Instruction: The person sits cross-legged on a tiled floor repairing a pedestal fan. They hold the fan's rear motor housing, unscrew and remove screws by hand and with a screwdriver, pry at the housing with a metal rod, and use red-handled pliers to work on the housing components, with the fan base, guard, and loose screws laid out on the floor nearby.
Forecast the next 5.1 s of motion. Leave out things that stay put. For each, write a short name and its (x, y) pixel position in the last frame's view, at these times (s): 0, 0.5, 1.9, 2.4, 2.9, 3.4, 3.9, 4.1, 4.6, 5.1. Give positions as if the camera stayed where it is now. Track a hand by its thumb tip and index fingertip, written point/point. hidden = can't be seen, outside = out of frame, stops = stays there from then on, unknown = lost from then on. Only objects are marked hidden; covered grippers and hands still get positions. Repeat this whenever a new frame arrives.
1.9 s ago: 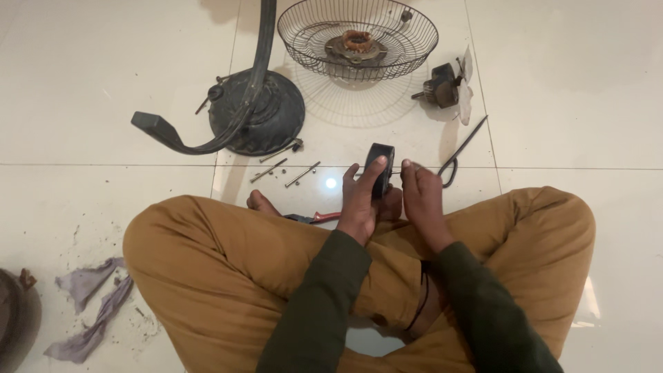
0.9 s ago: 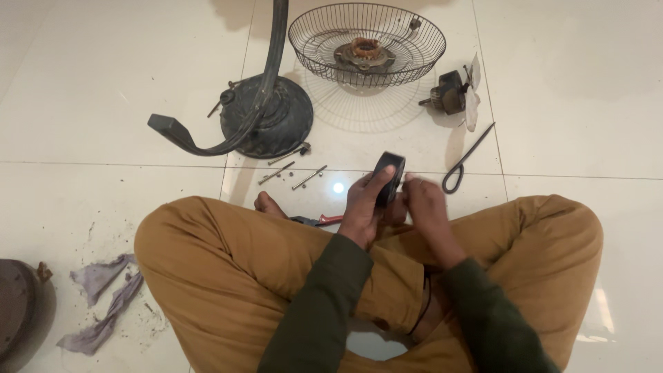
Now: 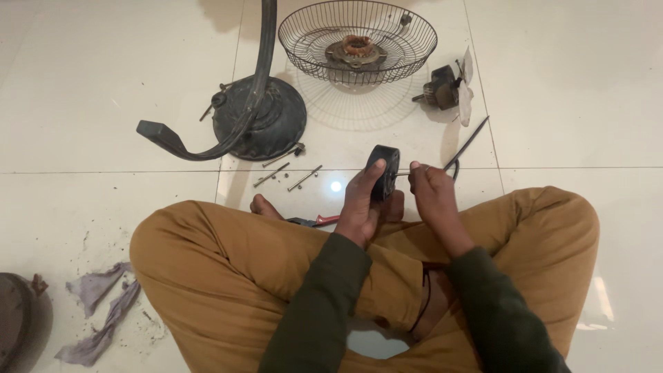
small thin metal rod: (403, 174) (407, 177) (401, 185) (399, 183) (398, 182) (395, 185) (392, 188) (400, 180) (400, 178) (401, 175)
left hand: (380, 162)/(383, 168) (383, 165)/(387, 171) (382, 166)/(389, 177) (376, 165)/(380, 176) (372, 166)/(383, 175) (371, 164)/(381, 172) (370, 162)/(381, 171) (372, 162)/(383, 171) (374, 165)/(371, 168) (373, 162)/(369, 168)
right hand: (413, 168)/(412, 193) (412, 170)/(410, 197) (409, 180)/(408, 201) (405, 179)/(406, 198) (402, 185)/(403, 194) (396, 183)/(403, 196) (400, 182)/(401, 194) (409, 173)/(414, 197) stops

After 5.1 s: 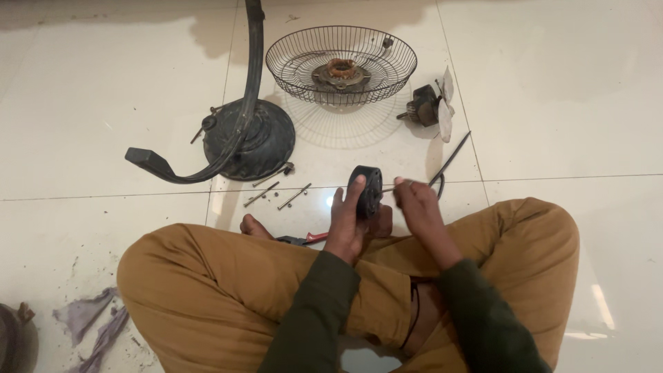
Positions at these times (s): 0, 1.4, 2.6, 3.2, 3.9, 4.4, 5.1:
small thin metal rod: (387, 190) (392, 190) (372, 202) (376, 199) (380, 195) stops
left hand: (359, 179)/(356, 183) (357, 181)/(370, 188) (355, 181)/(364, 186) (355, 181)/(367, 186) stops

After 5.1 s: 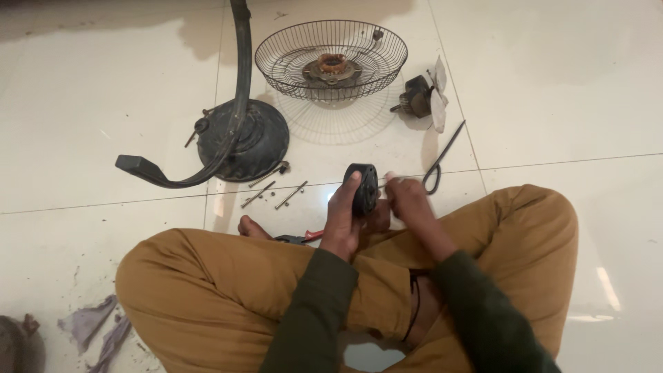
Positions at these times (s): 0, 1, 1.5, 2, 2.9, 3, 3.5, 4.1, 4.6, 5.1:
round black motor housing: (363, 189) (362, 189) (365, 192) (364, 192) (361, 192) (351, 186) (353, 184) (337, 173) (353, 173) (353, 176)
small thin metal rod: (381, 186) (380, 190) (380, 191) (380, 191) (375, 190) (384, 180) (383, 180) (439, 147) (393, 175) (361, 156)
left hand: (355, 177)/(367, 183) (351, 173)/(366, 178) (352, 176)/(366, 179) (348, 178)/(347, 181) (348, 176)/(359, 177) (346, 176)/(356, 177) (347, 174)/(359, 181) (306, 174)/(353, 155) (317, 170)/(371, 158) (345, 172)/(347, 159)
right hand: (388, 182)/(390, 208) (382, 181)/(386, 200) (390, 178)/(386, 201) (392, 181)/(386, 202) (390, 179)/(385, 200) (399, 172)/(392, 197) (400, 175)/(394, 200) (453, 171)/(438, 183) (394, 195)/(388, 208) (391, 165)/(402, 167)

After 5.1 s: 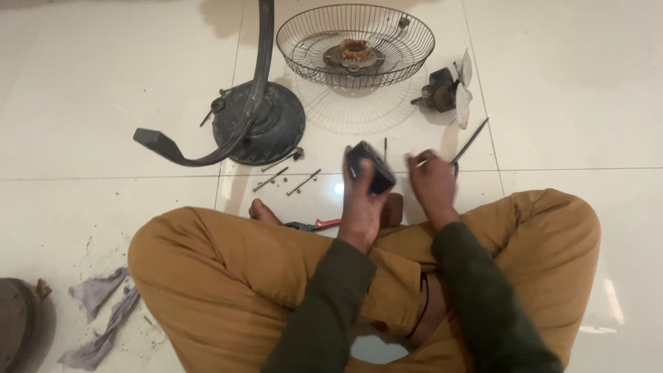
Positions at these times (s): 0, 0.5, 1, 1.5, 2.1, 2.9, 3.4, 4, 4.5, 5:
round black motor housing: (371, 169) (390, 174) (391, 176) (371, 166) stops
long loop-handled metal rod: (465, 147) (460, 146) (432, 157) (444, 143) (395, 223) (404, 240) (465, 233) (390, 233) (531, 302) (394, 231)
left hand: (364, 164)/(365, 151) (422, 195)/(372, 140) (427, 198)/(372, 143) (333, 163)/(379, 155) (326, 161)/(380, 145) (330, 159)/(386, 147) (331, 161)/(381, 148) (331, 156)/(384, 149) (330, 159)/(377, 147) (333, 154)/(384, 143)
right hand: (409, 160)/(420, 163) (426, 177)/(441, 163) (424, 170)/(440, 167) (431, 187)/(424, 175) (403, 264)/(397, 259) (416, 270)/(414, 266) (442, 265)/(442, 260) (408, 265)/(411, 265) (462, 278)/(456, 266) (411, 277)/(416, 272)

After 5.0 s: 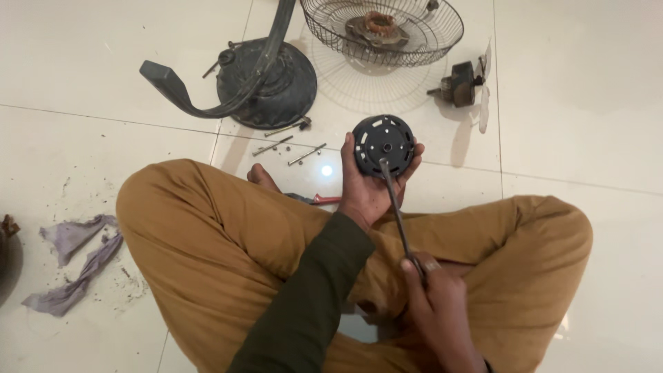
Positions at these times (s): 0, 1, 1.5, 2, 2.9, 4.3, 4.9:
round black motor housing: (383, 146) (379, 144) (386, 145) (383, 144) (381, 142) (319, 126) (332, 113)
long loop-handled metal rod: (399, 220) (418, 210) (406, 210) (521, 334) (437, 236) (418, 138) (418, 138)
red-handled pliers: (314, 200) (314, 200) (314, 200) (314, 200) (314, 200) hidden (419, 141)
left hand: (347, 132)/(401, 130) (343, 132)/(399, 130) (346, 133)/(402, 131) (345, 134)/(397, 130) (341, 130)/(397, 125) (280, 124)/(335, 111) (286, 114)/(350, 100)
right hand: (407, 267)/(411, 263) (411, 250)/(412, 257) (398, 258)/(399, 263) (461, 282)/(456, 275) (428, 260)/(421, 261) (336, 215)/(334, 191) (425, 156)/(422, 147)

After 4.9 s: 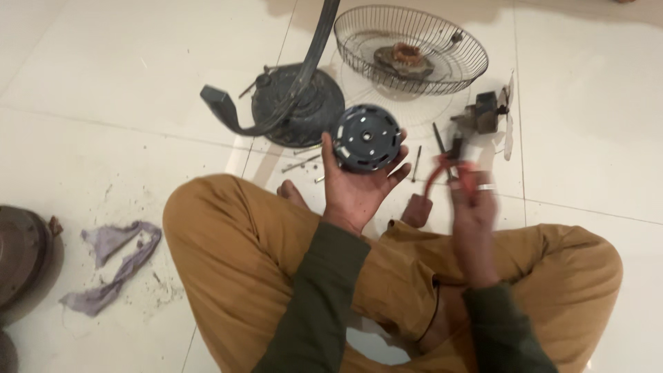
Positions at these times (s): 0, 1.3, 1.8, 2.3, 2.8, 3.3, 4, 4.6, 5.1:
round black motor housing: (367, 138) (393, 156) (407, 166) (415, 185) (414, 189) stops
red-handled pliers: (454, 168) (448, 271) (441, 263) (424, 268) (424, 267) (454, 305) (425, 266) (461, 279) (436, 261)
left hand: (323, 137)/(385, 126) (356, 160)/(404, 129) (370, 157)/(399, 134) (382, 158)/(421, 147) (387, 162)/(422, 151) (386, 165)/(421, 154) (389, 162)/(421, 153) (387, 167)/(432, 153) (391, 162)/(428, 158)
right hand: (455, 182)/(452, 172) (459, 254)/(424, 254) (423, 295)/(410, 287) (409, 300)/(401, 294) (428, 303)/(420, 274) (438, 315)/(428, 295) (420, 290)/(415, 263) (458, 294)/(435, 258) (434, 275)/(418, 269)

